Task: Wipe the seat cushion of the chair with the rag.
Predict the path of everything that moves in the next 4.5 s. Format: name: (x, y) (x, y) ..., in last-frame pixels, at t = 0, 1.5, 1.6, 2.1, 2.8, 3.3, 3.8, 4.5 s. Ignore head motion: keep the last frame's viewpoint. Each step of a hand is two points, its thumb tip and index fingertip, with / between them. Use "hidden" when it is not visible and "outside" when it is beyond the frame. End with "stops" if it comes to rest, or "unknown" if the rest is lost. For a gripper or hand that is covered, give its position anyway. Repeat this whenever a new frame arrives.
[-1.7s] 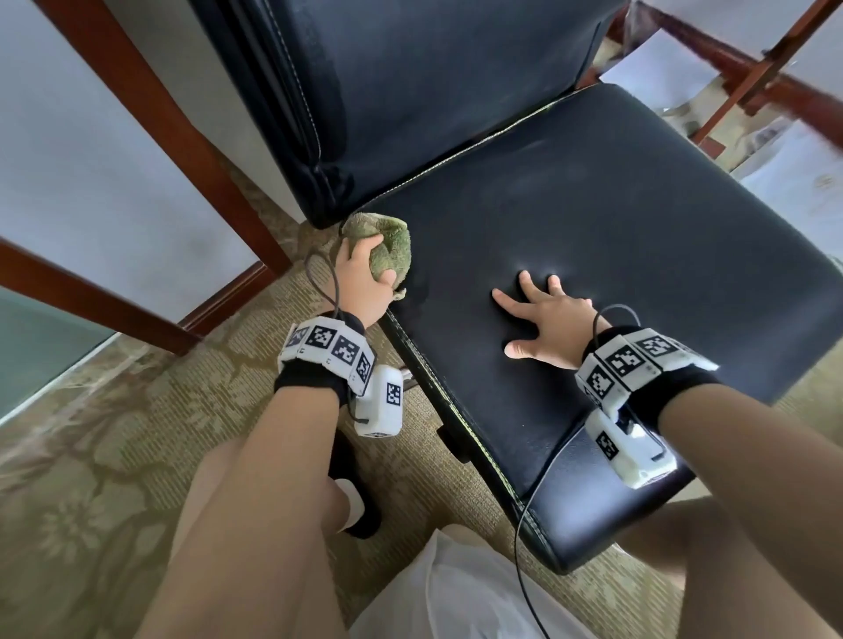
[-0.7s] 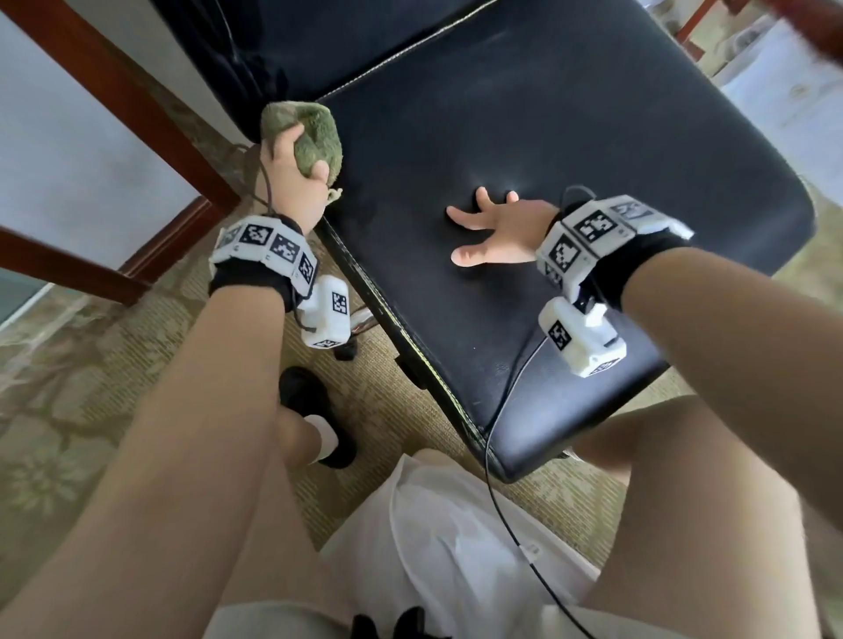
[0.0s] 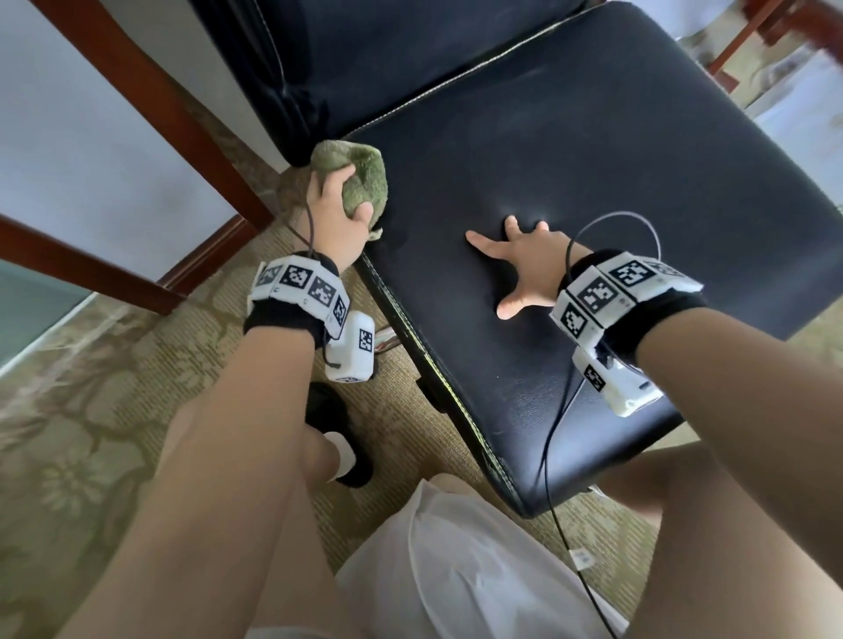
green rag: (353, 178) (347, 171) (344, 169) (387, 244) (386, 228) (384, 254) (379, 178) (370, 141)
black leather swivel chair: (573, 217) (573, 217) (563, 217) (544, 229) (555, 228) (557, 227) (551, 220) (557, 218)
left hand: (362, 203)/(347, 165) (354, 194)/(342, 157) (353, 193)/(341, 156) (393, 265)/(388, 222) (389, 255)/(392, 208) (379, 275)/(386, 233) (380, 193)/(378, 156) (370, 157)/(367, 124)
right hand: (501, 308)/(467, 227) (497, 308)/(466, 231) (496, 306)/(468, 231) (491, 300)/(463, 224) (457, 281)/(456, 200) (441, 265)/(453, 183) (445, 263)/(452, 193) (439, 255)/(453, 190)

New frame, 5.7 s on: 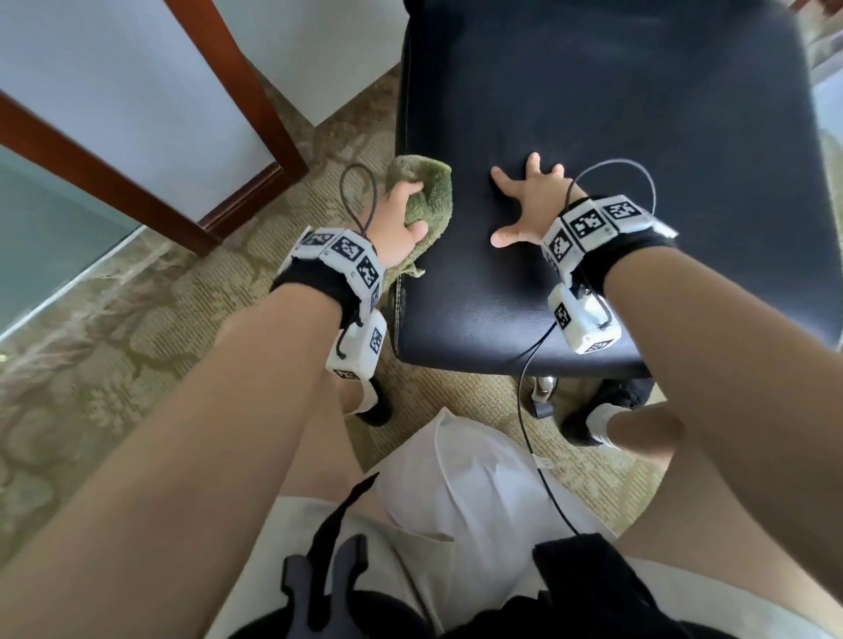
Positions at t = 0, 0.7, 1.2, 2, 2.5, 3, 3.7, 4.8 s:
green rag: (420, 200) (388, 272) (402, 336) (405, 332) (412, 315) (410, 323) (424, 357) (421, 345)
left hand: (420, 217)/(418, 180) (389, 274)/(359, 268) (408, 338)/(362, 337) (407, 334)/(372, 326) (416, 315)/(385, 303) (415, 322)/(385, 311) (427, 358)/(396, 362) (424, 352)/(387, 339)
right hand: (493, 241)/(493, 167) (496, 247)/(502, 188) (504, 253)/(505, 192) (508, 253)/(505, 197) (511, 257)/(507, 199) stops

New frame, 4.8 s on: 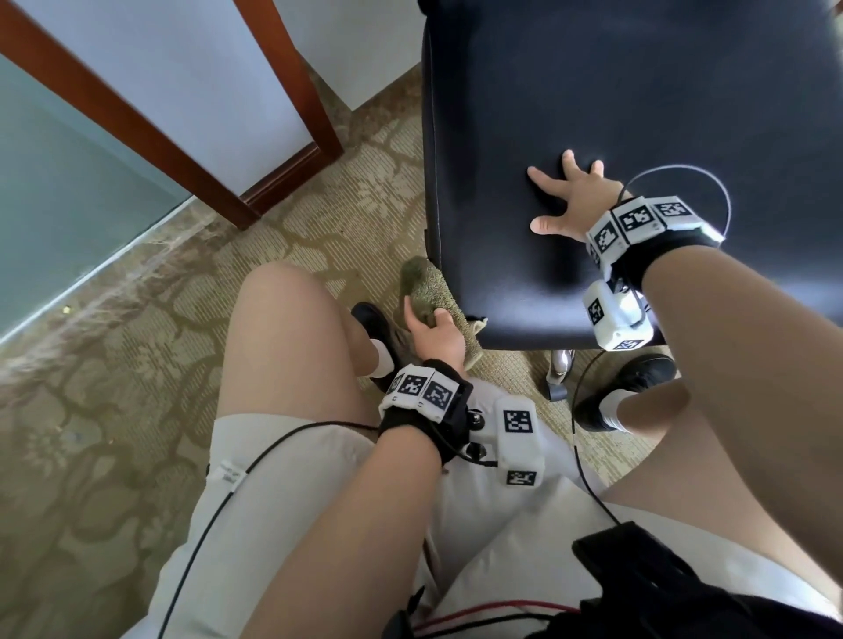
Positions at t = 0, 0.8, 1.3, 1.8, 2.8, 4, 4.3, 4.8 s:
green rag: (436, 303) (433, 149) (431, 167) (436, 142) (409, 94) (445, 64) (496, 1) outside
black leather swivel chair: (636, 142) (636, 142) (619, 142) (619, 152) (622, 172) (629, 169) (629, 184) (629, 184)
left hand: (438, 308)/(405, 296) (429, 148)/(407, 141) (434, 166)/(412, 158) (433, 129)/(411, 116) (412, 82)/(390, 63) (447, 49)/(435, 27) outside outside
right hand: (530, 222)/(530, 166) (527, 219)/(526, 164) (495, 164)/(514, 108) (511, 196)/(511, 135) (559, 96)/(575, 43) (553, 86)/(559, 37) outside/(513, 1) outside

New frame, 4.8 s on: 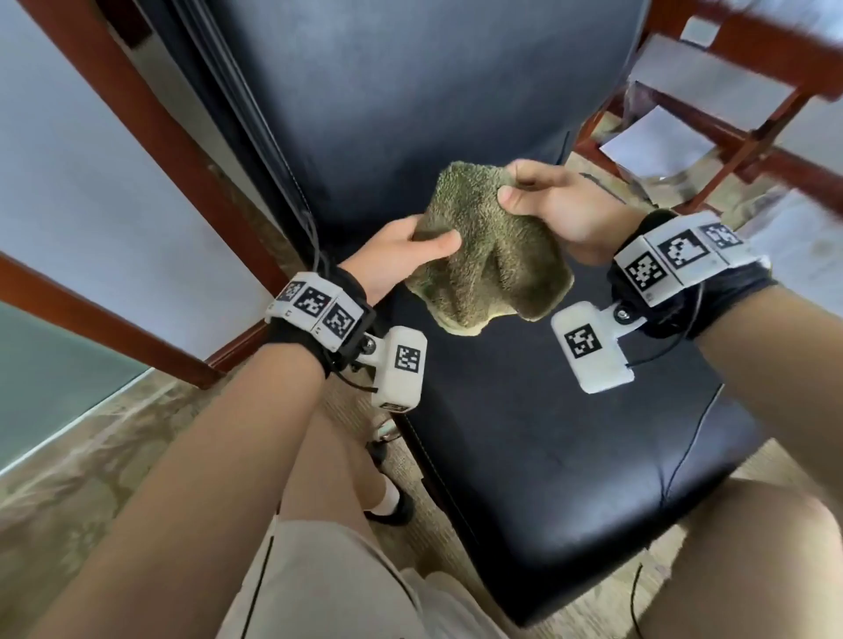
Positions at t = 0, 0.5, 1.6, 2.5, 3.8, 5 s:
green rag: (487, 250) (519, 251) (428, 269) (415, 269) (399, 272) (433, 273)
left hand: (457, 240)/(459, 230) (441, 239)/(434, 264) (404, 266)/(392, 284) (437, 274)/(430, 251) (384, 273)/(378, 245) (428, 252)/(427, 251)
right hand: (485, 198)/(500, 199) (535, 210)/(520, 209) (448, 259)/(443, 245) (515, 279)/(510, 247) (444, 287)/(436, 272) (427, 282)/(439, 252)

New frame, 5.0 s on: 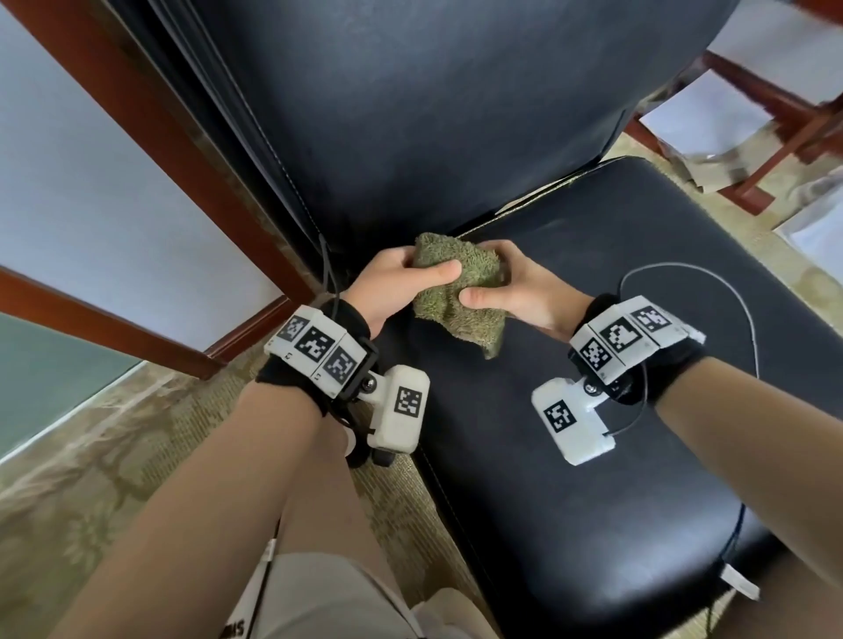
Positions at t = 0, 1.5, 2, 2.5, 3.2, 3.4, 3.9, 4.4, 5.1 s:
green rag: (460, 287) (436, 272) (452, 257) (427, 270) (426, 271) (472, 247) (421, 281) (418, 296) (411, 294)
left hand: (456, 263)/(452, 258) (434, 293)/(444, 249) (474, 265)/(476, 244) (451, 273)/(442, 252) (452, 272)/(439, 258) (498, 251)/(490, 240) (432, 296)/(426, 265) (443, 295)/(425, 271) (431, 291)/(422, 288)
right hand: (454, 301)/(467, 260) (488, 259)/(486, 241) (530, 296)/(530, 254) (528, 298)/(528, 256) (527, 299)/(524, 258) (527, 300)/(526, 258) (527, 302)/(524, 260) (523, 305)/(517, 264) (525, 305)/(516, 263)

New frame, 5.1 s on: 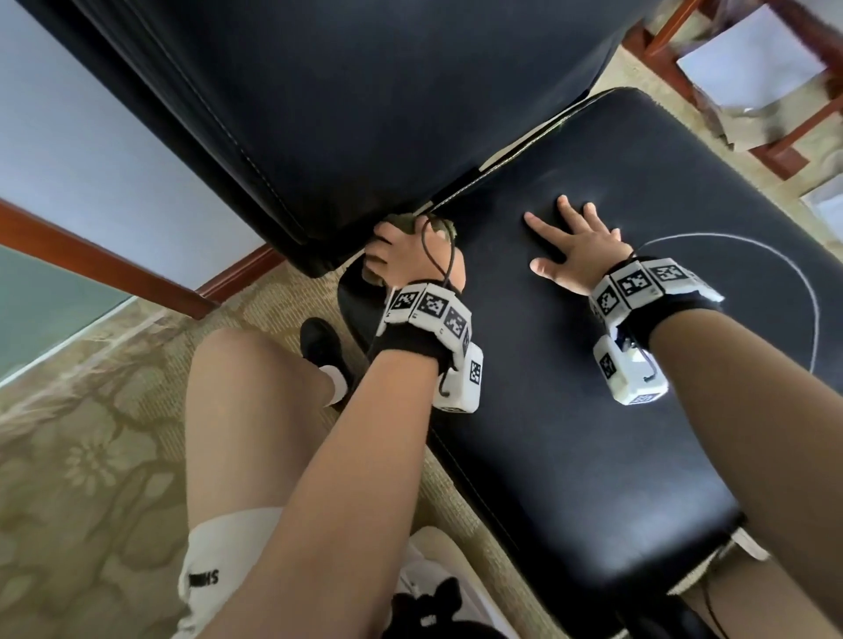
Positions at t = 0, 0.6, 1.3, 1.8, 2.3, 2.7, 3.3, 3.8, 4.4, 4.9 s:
green rag: (411, 240) (453, 214) (457, 227) (526, 166) (511, 181) (540, 160) (539, 158) (568, 132) (512, 166) (538, 148)
left hand: (432, 237)/(423, 234) (467, 226)/(457, 196) (430, 251)/(465, 202) (518, 186)/(534, 152) (497, 205)/(516, 163) (543, 180)/(543, 141) (546, 177)/(541, 140) (588, 150)/(572, 125) (523, 180)/(506, 160) (544, 161)/(525, 113)
right hand: (532, 258)/(527, 212) (532, 257)/(529, 212) (576, 259)/(571, 216) (576, 259)/(570, 217) (584, 262)/(576, 210) (610, 252)/(615, 198) stops

